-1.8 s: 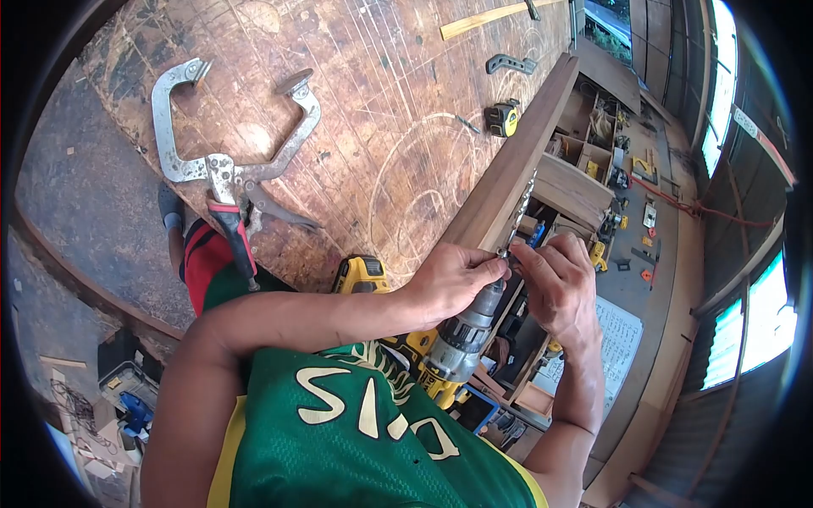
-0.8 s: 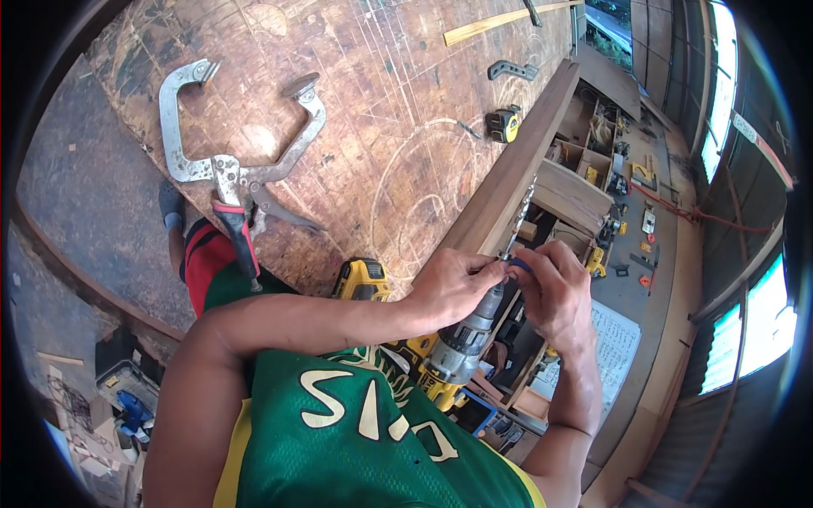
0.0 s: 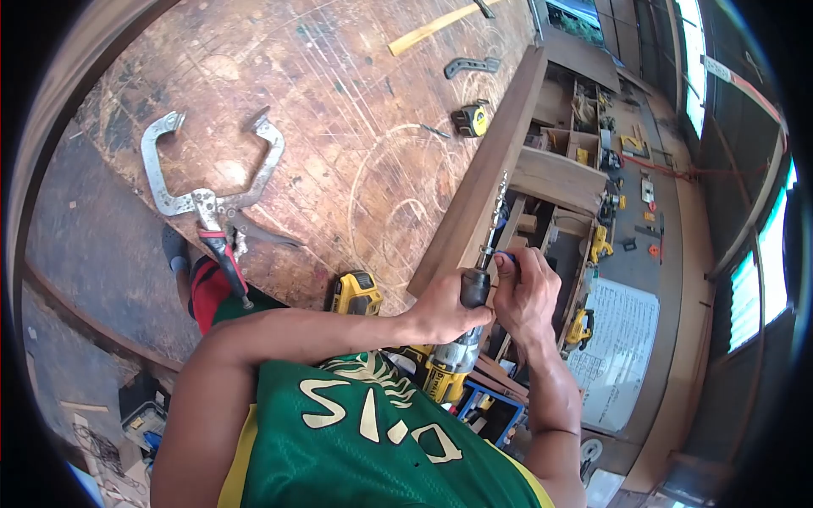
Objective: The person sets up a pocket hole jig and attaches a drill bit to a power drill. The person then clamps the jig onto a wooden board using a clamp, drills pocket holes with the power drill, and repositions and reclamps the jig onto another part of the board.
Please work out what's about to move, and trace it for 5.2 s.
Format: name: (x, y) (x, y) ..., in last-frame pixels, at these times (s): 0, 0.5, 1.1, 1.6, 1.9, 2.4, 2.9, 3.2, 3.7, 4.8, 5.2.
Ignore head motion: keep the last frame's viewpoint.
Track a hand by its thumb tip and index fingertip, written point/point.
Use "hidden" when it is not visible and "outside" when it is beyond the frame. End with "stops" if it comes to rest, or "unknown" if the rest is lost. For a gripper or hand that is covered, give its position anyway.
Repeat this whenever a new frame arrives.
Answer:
yellow cordless drill with bit: (456, 348) (468, 356) (506, 382) (487, 376) (445, 363) (415, 353) (476, 378) (438, 369) (436, 375) (465, 255) (460, 257)
locking C-clamp with red and black handle: (207, 207) (207, 207) (207, 207) (207, 207) (207, 207) (207, 207) (207, 207) (207, 207) (207, 207) (202, 226) (180, 405)
small blue hex key: (507, 257) (517, 271) (540, 293) (503, 309) (472, 368) (505, 356) hidden hidden hidden hidden hidden
left hand: (491, 315)/(476, 302) (506, 321)/(489, 298) (496, 334)/(486, 316) (476, 331)/(473, 296) (456, 317)/(453, 282) (446, 302)/(436, 286) (509, 223)/(498, 218) (468, 314)/(443, 308) (450, 356)/(412, 313) (241, 310)/(227, 299) (213, 459)/(221, 459)
right hand: (501, 258)/(506, 258) (510, 266)/(513, 277) (535, 298)/(546, 294) (503, 312)/(501, 307) (474, 369)/(472, 367) (507, 356)/(504, 355) (510, 321)/(515, 324) (435, 354)/(443, 347) (370, 352)/(385, 319) (396, 255)/(421, 235) (268, 441)/(198, 408)

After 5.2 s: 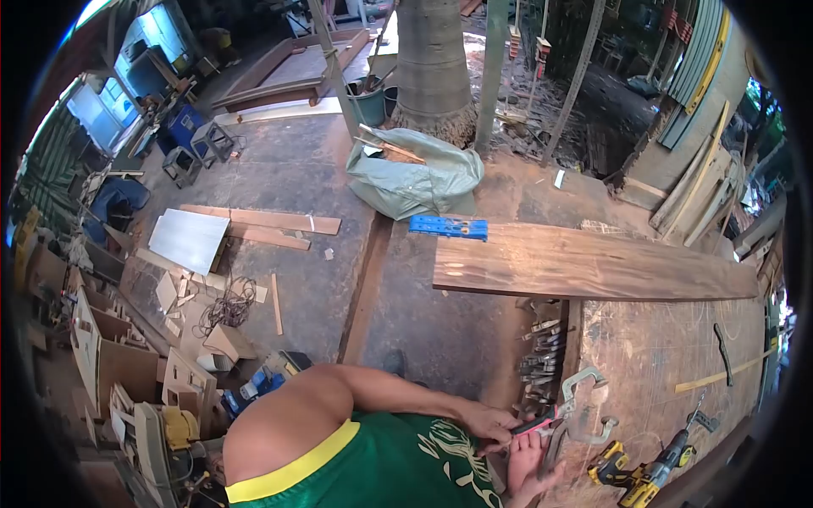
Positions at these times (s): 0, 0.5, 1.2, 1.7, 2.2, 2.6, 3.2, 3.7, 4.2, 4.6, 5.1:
locking C-clamp with red and black handle: (560, 411) (505, 372) (463, 340) (400, 295) (386, 213) (389, 169) (458, 169) (439, 194) (452, 181) (455, 195) (457, 197)
left hand: (507, 443)/(499, 451) (387, 230)/(388, 225) (437, 224)/(434, 224) (422, 208)/(431, 211) (376, 223)/(381, 233) (383, 179)/(397, 185) (438, 167)/(454, 181) (482, 209)/(486, 221) stops
right hand: (559, 457)/(547, 425) (482, 406)/(489, 377) (461, 371)/(472, 351) (383, 324)/(406, 313) (371, 247)/(387, 238) (359, 192)/(394, 185) (424, 159)/(452, 193) (414, 176)/(425, 210) (453, 158)/(443, 186) (461, 175)/(445, 203) (462, 175)/(459, 192)

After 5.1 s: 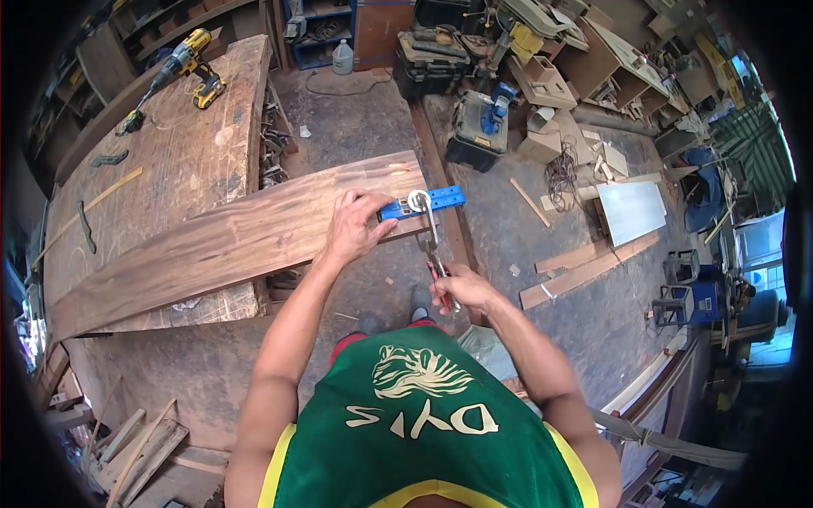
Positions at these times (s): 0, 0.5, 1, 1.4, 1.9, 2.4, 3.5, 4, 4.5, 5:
yellow cordless drill with bit: (187, 55) (187, 55) (187, 55) (187, 55) (187, 55) (187, 55) (187, 55) (178, 60) (177, 114) (226, 173)
left hand: (392, 224)/(390, 200) (388, 225)/(382, 201) (388, 225)/(382, 201) (387, 226)/(381, 199) (399, 229)/(367, 210) (383, 189)/(381, 199) (488, 227)/(501, 246) (466, 227)/(464, 241) (434, 280)/(435, 289) (444, 250)/(452, 262)
right hand: (436, 287)/(429, 275) (428, 280)/(433, 281) (426, 286)/(441, 297) (422, 286)/(437, 289) (476, 264)/(458, 248) (487, 206)/(460, 183) (221, 62)/(208, 57) (191, 82)/(189, 88) (211, 118)/(210, 138) (237, 161)/(248, 184)

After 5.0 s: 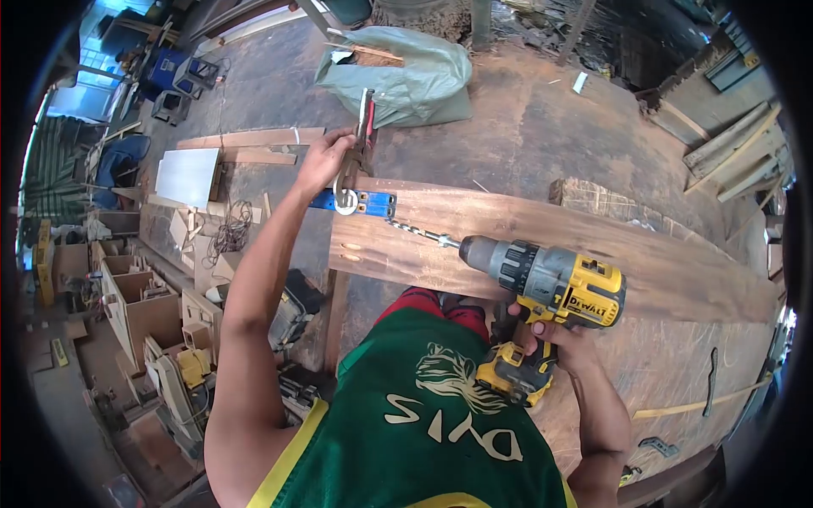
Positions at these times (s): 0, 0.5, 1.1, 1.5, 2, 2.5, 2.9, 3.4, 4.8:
yellow cordless drill with bit: (554, 279) (552, 198) (492, 139) (439, 129) (417, 143) (407, 153) (387, 143) (446, 145) (488, 129)
left hand: (351, 141)/(351, 132) (314, 127)/(353, 136) (321, 136)/(362, 160) (327, 139)/(359, 161) (333, 147)/(351, 161) (332, 148)/(346, 163) (332, 147)/(351, 161) (341, 167)/(345, 167) (330, 143)/(361, 161)
right hand: (533, 329)/(530, 295) (551, 300)/(538, 272) (529, 280)/(518, 259) (506, 278)/(500, 258) (501, 277)/(496, 265) (492, 274)/(487, 256) (475, 261)/(470, 252) (482, 270)/(475, 250) (544, 268)/(527, 254)

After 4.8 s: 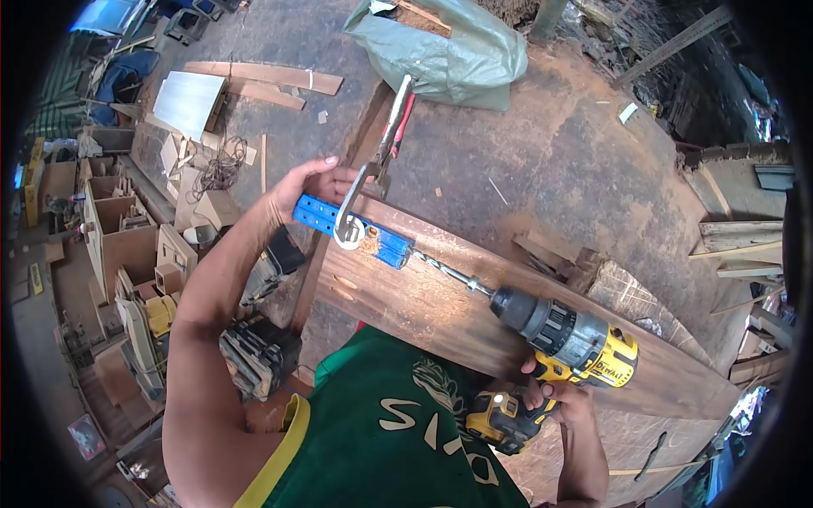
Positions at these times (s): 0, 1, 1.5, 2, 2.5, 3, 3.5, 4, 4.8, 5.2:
yellow cordless drill with bit: (584, 343) (539, 319) (535, 305) (531, 305) (612, 395) outside outside stops
locking C-clamp with red and black handle: (379, 163) (379, 163) (379, 163) (379, 163) (379, 163) (385, 150) (385, 146) (396, 140) (410, 118) (404, 142)
left hand: (335, 155)/(371, 181) (345, 163)/(368, 182) (350, 159)/(371, 177) (353, 156)/(361, 160) (334, 140)/(326, 157) (414, 61)/(417, 80) (432, 74)/(422, 80) (435, 87)/(414, 75) (428, 64)/(441, 82) (450, 71)/(460, 88)
right hand: (545, 390)/(534, 360) (502, 361)/(499, 343) (491, 357)/(489, 324) (497, 358)/(492, 332) (577, 421)/(568, 392) (556, 487)/(572, 483) (550, 480)/(552, 476) (527, 490)/(523, 492) (405, 73)/(424, 82) (408, 46)/(424, 67)

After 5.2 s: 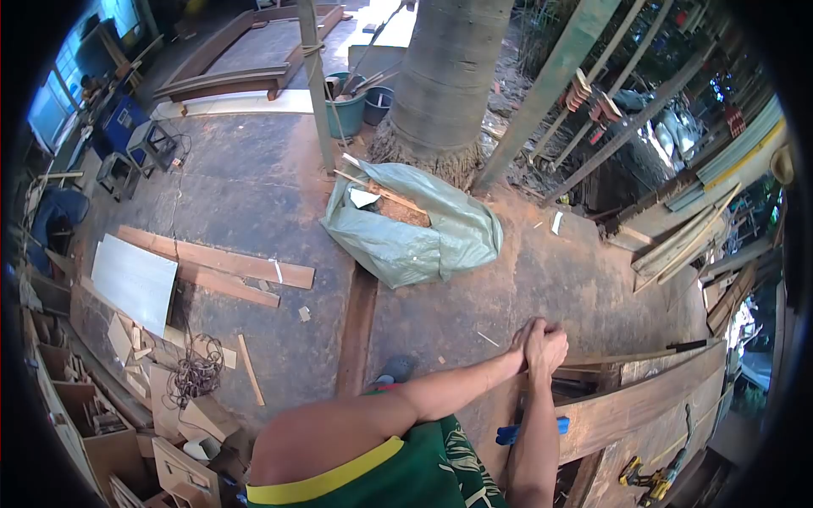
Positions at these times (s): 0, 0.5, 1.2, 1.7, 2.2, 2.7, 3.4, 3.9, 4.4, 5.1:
locking C-clamp with red and black handle: (527, 375) (531, 378) (618, 426) outside outside outside (618, 476) (689, 369) (714, 351) (720, 375)
blue pocket hole jig: (523, 432) (523, 432) (523, 432) (519, 377) (497, 338) (556, 386) (596, 319) (575, 214) (642, 222) (731, 312)
left hand: (540, 317)/(551, 329) (533, 308)/(542, 329) (654, 403)/(649, 391) (509, 406)/(507, 386) (502, 350)/(493, 355) (562, 401)/(545, 404) (595, 327)/(591, 318) (579, 221)/(573, 220) (646, 222)/(642, 225) (734, 308)/(732, 313)
right hand: (542, 322)/(546, 330) (558, 324)/(554, 340) (601, 395)/(610, 388) outside outside outside (611, 476)/(629, 472) (686, 372)/(695, 363) (715, 350)/(721, 345) (718, 373)/(722, 374)

